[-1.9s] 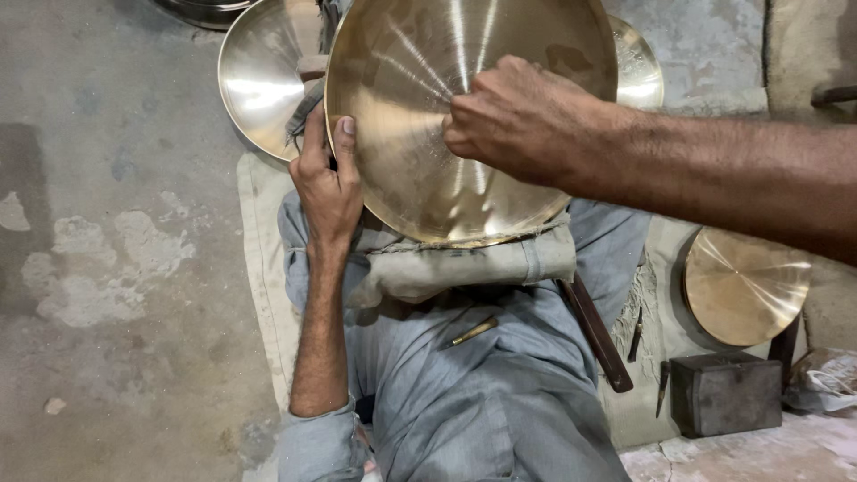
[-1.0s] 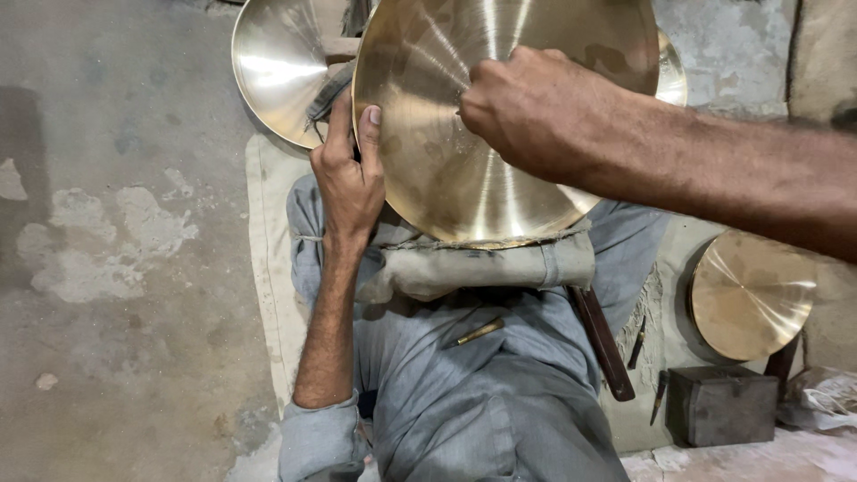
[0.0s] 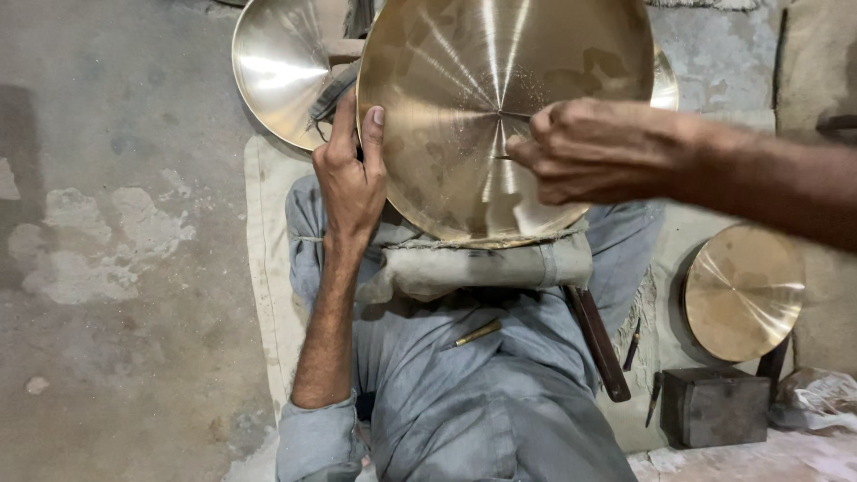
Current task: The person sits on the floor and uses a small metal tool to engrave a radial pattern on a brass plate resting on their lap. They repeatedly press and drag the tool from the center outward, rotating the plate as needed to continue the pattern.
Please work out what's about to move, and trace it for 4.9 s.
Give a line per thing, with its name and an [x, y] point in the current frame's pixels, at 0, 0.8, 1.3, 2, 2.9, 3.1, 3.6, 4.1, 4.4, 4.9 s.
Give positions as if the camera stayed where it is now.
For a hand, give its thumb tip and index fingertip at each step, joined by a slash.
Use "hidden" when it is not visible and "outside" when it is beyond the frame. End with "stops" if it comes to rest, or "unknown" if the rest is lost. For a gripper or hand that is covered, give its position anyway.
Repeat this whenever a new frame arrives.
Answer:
metal divider compass: [522, 135] [522, 108] [522, 91] [518, 121] [479, 99] [506, 93] [503, 94] [481, 96] [473, 102] [481, 102]
left hand: [374, 113]/[365, 84] [377, 113]/[366, 85] [375, 108]/[365, 75] [383, 156]/[374, 151] [372, 91]/[359, 97] [375, 153]/[367, 156] [366, 135]/[357, 156] [364, 121]/[358, 130] [365, 148]/[354, 149] [380, 173]/[370, 193]
right hand: [556, 160]/[589, 132] [508, 143]/[511, 132] [552, 70]/[570, 82] [572, 112]/[575, 120] [520, 104]/[524, 83] [537, 97]/[524, 74] [533, 97]/[514, 75] [527, 105]/[514, 84] [510, 113]/[500, 89] [520, 110]/[510, 82]

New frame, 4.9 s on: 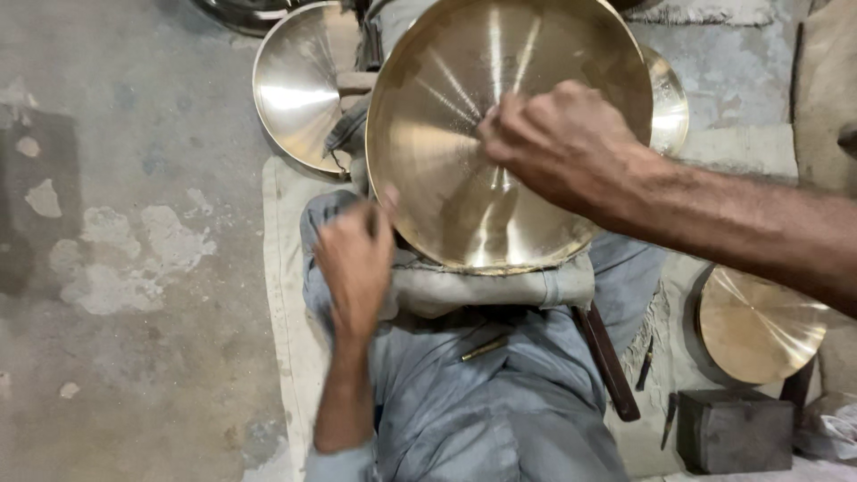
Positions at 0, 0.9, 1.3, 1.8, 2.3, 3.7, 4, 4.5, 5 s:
metal divider compass: [486, 126] [504, 120] [483, 120] [485, 120] [486, 120] hidden hidden [671, 359] [736, 198]
left hand: [389, 194]/[380, 212] [391, 201]/[389, 198] [379, 111]/[370, 122] [372, 127]/[361, 136] [371, 138]/[353, 149] [491, 351]/[507, 331] [481, 359]/[494, 331] [516, 366]/[515, 342] outside
right hand: [524, 134]/[515, 107] [533, 129]/[523, 109] [518, 132]/[515, 116] [522, 128]/[527, 117] [519, 133]/[515, 114] [604, 345]/[626, 333] [606, 342]/[624, 331] [655, 329]/[647, 325] [707, 233]/[701, 204]

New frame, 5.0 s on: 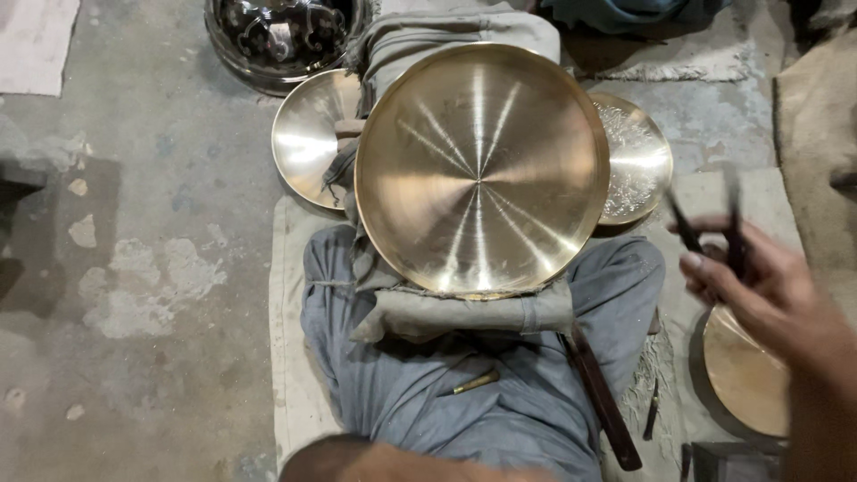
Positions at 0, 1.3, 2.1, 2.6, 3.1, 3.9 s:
metal divider compass: [712, 230] [468, 134] [468, 134] [467, 145] [482, 149] [482, 139]
left hand: outside [449, 145]/[457, 125] [444, 152]/[451, 132] [442, 158]/[451, 139] [471, 160]/[479, 136] [489, 144]/[500, 117]
right hand: [688, 265]/[682, 237] [489, 137]/[478, 118] [489, 134]/[482, 117] [481, 155]/[490, 138] [492, 177]/[499, 168] [508, 134]/[483, 125]

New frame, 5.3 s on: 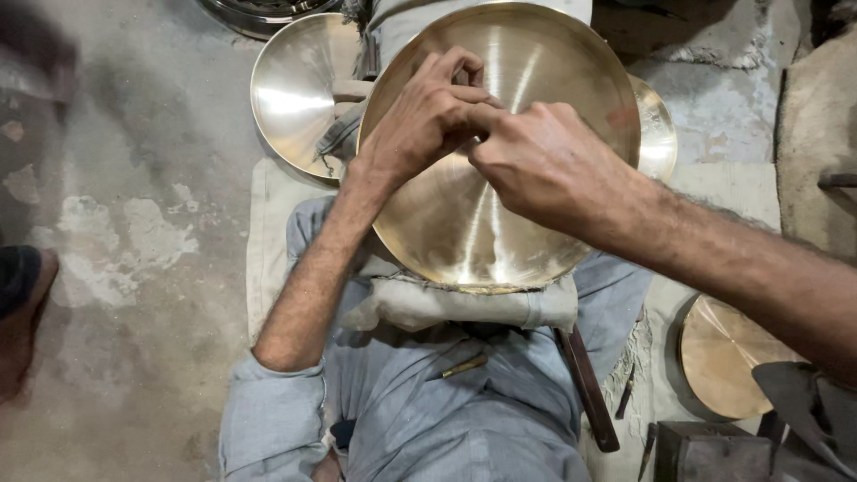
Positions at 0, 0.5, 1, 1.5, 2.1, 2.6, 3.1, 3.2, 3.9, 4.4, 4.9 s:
metal divider compass: [479, 137] [484, 147] [494, 139] [496, 144] [496, 123] [520, 115] [528, 121] [529, 122] [523, 127] [520, 121] [568, 119]
left hand: [499, 143]/[512, 119] [504, 131]/[520, 112] [510, 122]/[513, 117] [504, 131]/[520, 112] [502, 127]/[505, 109] [515, 122]/[533, 96] [535, 143]/[530, 122] [536, 143]/[528, 125] [531, 145]/[525, 129] [501, 128]/[517, 93] [527, 145]/[547, 118]
right hand: [507, 146]/[512, 152] [511, 149]/[520, 151] [532, 133]/[560, 154] [542, 140]/[568, 156] [520, 134]/[543, 119] [559, 141]/[539, 125] [556, 131]/[555, 119] [560, 132]/[558, 120] [577, 130]/[548, 112] [558, 150]/[547, 144] [545, 122]/[530, 64]

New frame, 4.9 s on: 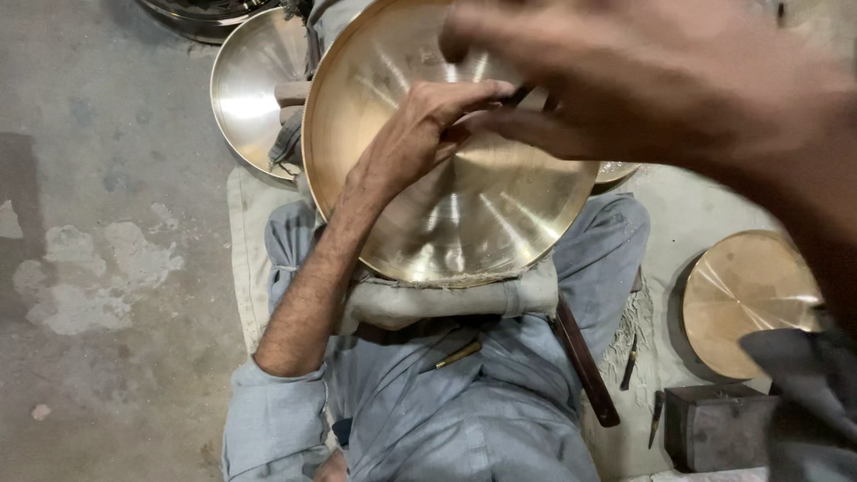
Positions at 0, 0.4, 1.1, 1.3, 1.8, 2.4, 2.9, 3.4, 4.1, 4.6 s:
metal divider compass: [525, 96] [475, 121] [467, 126] [468, 126] [493, 140] [496, 140] [498, 146] [512, 150] [497, 140] [484, 131]
left hand: [494, 125]/[510, 95] [496, 133]/[502, 112] [347, 73]/[319, 34] [347, 81]/[338, 57] [343, 86]/[334, 59] [343, 87]/[332, 60] [340, 86]/[327, 62] [339, 87]/[328, 64] [340, 89]/[329, 67] [329, 84]/[322, 87]
right hand: [488, 108]/[464, 46] [495, 146]/[516, 92] [503, 92]/[516, 123] [510, 93]/[518, 128] [506, 158]/[527, 168] [512, 153]/[526, 167] [520, 170]/[515, 163] [527, 178]/[573, 180] [484, 172]/[515, 170] [486, 145]/[491, 142]

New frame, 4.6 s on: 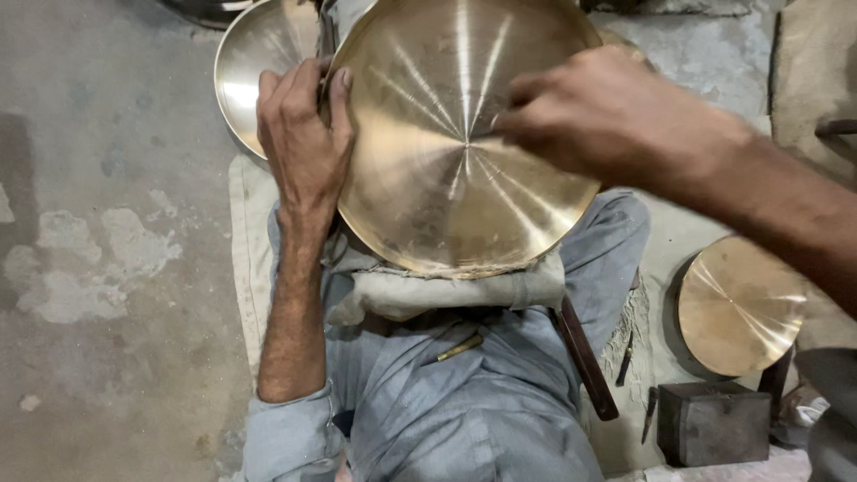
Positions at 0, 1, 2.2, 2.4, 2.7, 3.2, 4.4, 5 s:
metal divider compass: [498, 123] [506, 124] [508, 152] [489, 133] [492, 136] [495, 140] [477, 143] [531, 116]
left hand: [342, 72]/[333, 76] [482, 128]/[496, 108] [468, 146]/[480, 122] [498, 140]/[507, 123] [510, 145]/[531, 131] [499, 144]/[511, 136] [355, 85]/[342, 64] [352, 84]/[338, 63]
right hand: [501, 137]/[505, 135] [541, 137]/[527, 115] [533, 162]/[542, 163] [547, 133]/[523, 120] [538, 115]/[506, 84] [526, 170]/[555, 112] [512, 119]/[525, 134] [561, 96]/[566, 94]

